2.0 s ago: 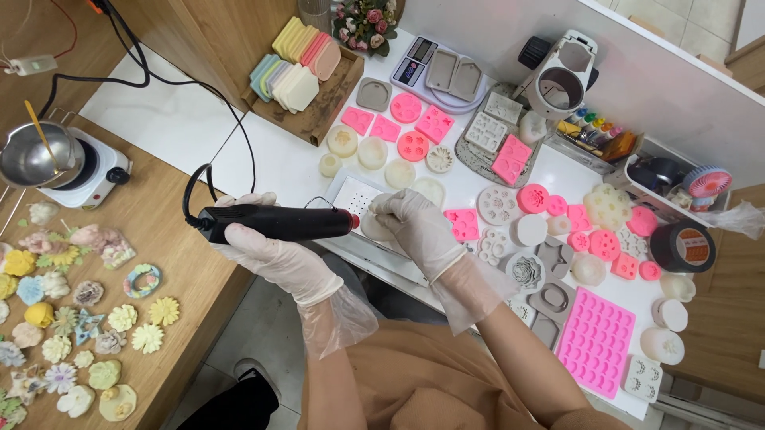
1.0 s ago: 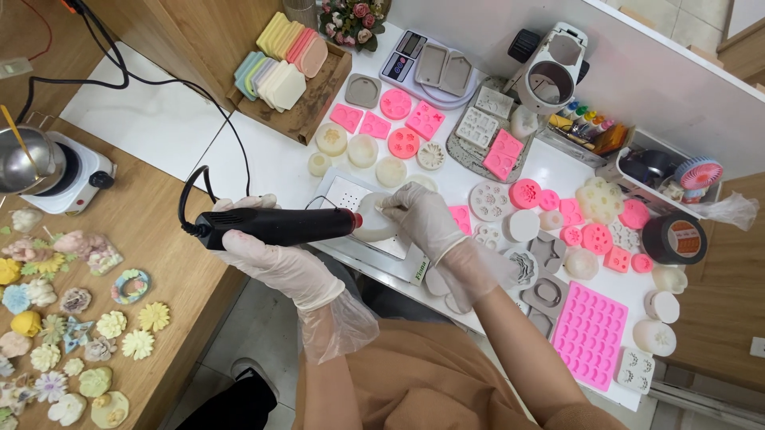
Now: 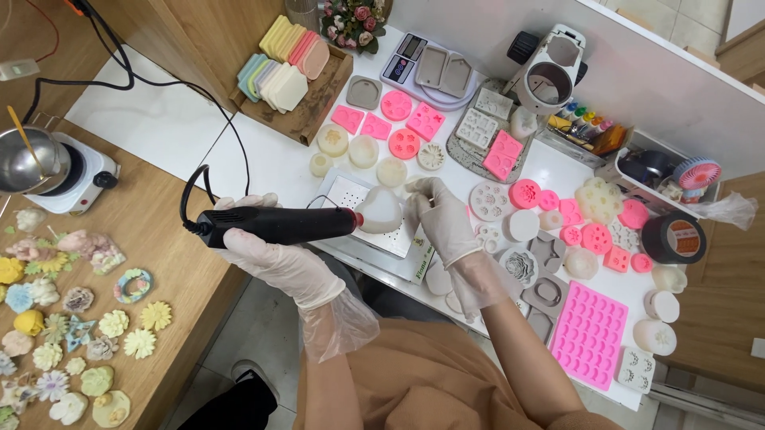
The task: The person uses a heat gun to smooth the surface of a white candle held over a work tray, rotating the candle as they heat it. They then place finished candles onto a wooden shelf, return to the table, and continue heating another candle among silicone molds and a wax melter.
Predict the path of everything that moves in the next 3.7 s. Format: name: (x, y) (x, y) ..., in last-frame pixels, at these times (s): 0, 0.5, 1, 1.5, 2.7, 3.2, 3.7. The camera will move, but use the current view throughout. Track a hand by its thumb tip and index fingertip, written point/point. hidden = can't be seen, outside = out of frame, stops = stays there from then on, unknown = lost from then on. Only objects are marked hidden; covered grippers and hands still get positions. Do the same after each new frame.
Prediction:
black heat gun with red nozzle: (279, 223) (279, 225) (279, 225) (269, 212) (248, 224) (192, 223) (197, 222)
left hand: (226, 231)/(235, 203) (227, 232)/(232, 204) (226, 232)/(231, 202) (220, 222)/(219, 192) (191, 232)/(205, 228) (131, 233)/(150, 233) (135, 201)/(160, 218)
right hand: (415, 196)/(414, 189) (395, 208)/(401, 202) (420, 211)/(426, 210) (448, 250)/(446, 254) (453, 241)/(438, 243) (464, 226)/(450, 225) (474, 214)/(464, 222)

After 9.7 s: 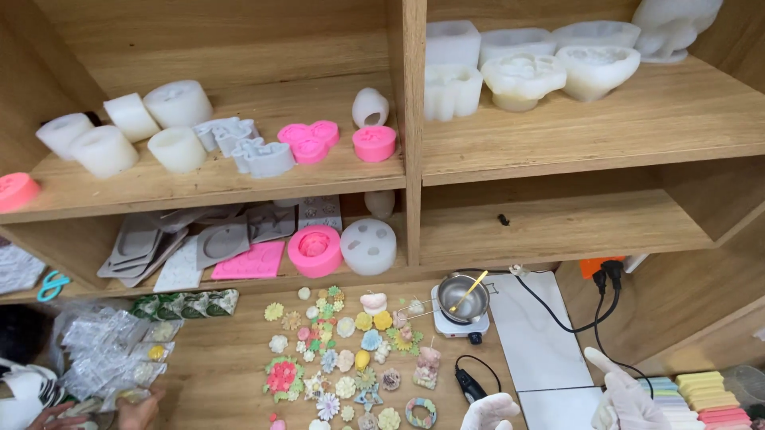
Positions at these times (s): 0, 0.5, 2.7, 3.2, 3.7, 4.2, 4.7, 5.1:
round white silicone mold with four holes: (368, 246) (368, 246) outside outside outside outside outside outside

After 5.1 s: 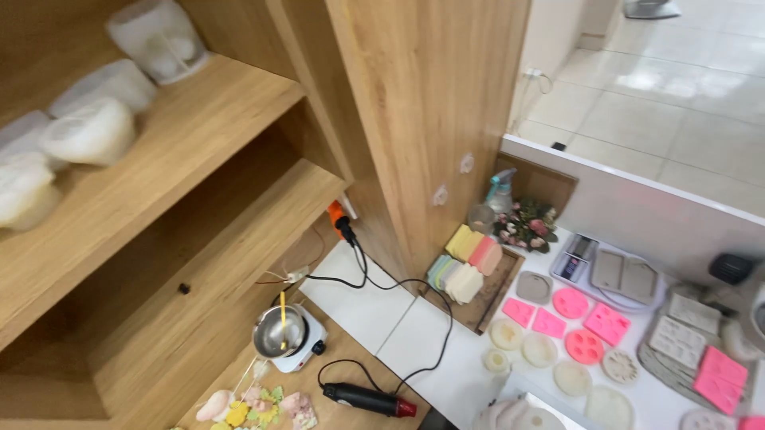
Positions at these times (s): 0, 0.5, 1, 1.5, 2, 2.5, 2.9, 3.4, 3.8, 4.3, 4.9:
round white silicone mold with four holes: outside (515, 429) outside outside (563, 429) outside (487, 380) (459, 367) (428, 340) (411, 335) (411, 335)
round gray succulent silicone mold: outside outside outside outside outside outside outside (568, 426) (553, 427) stops

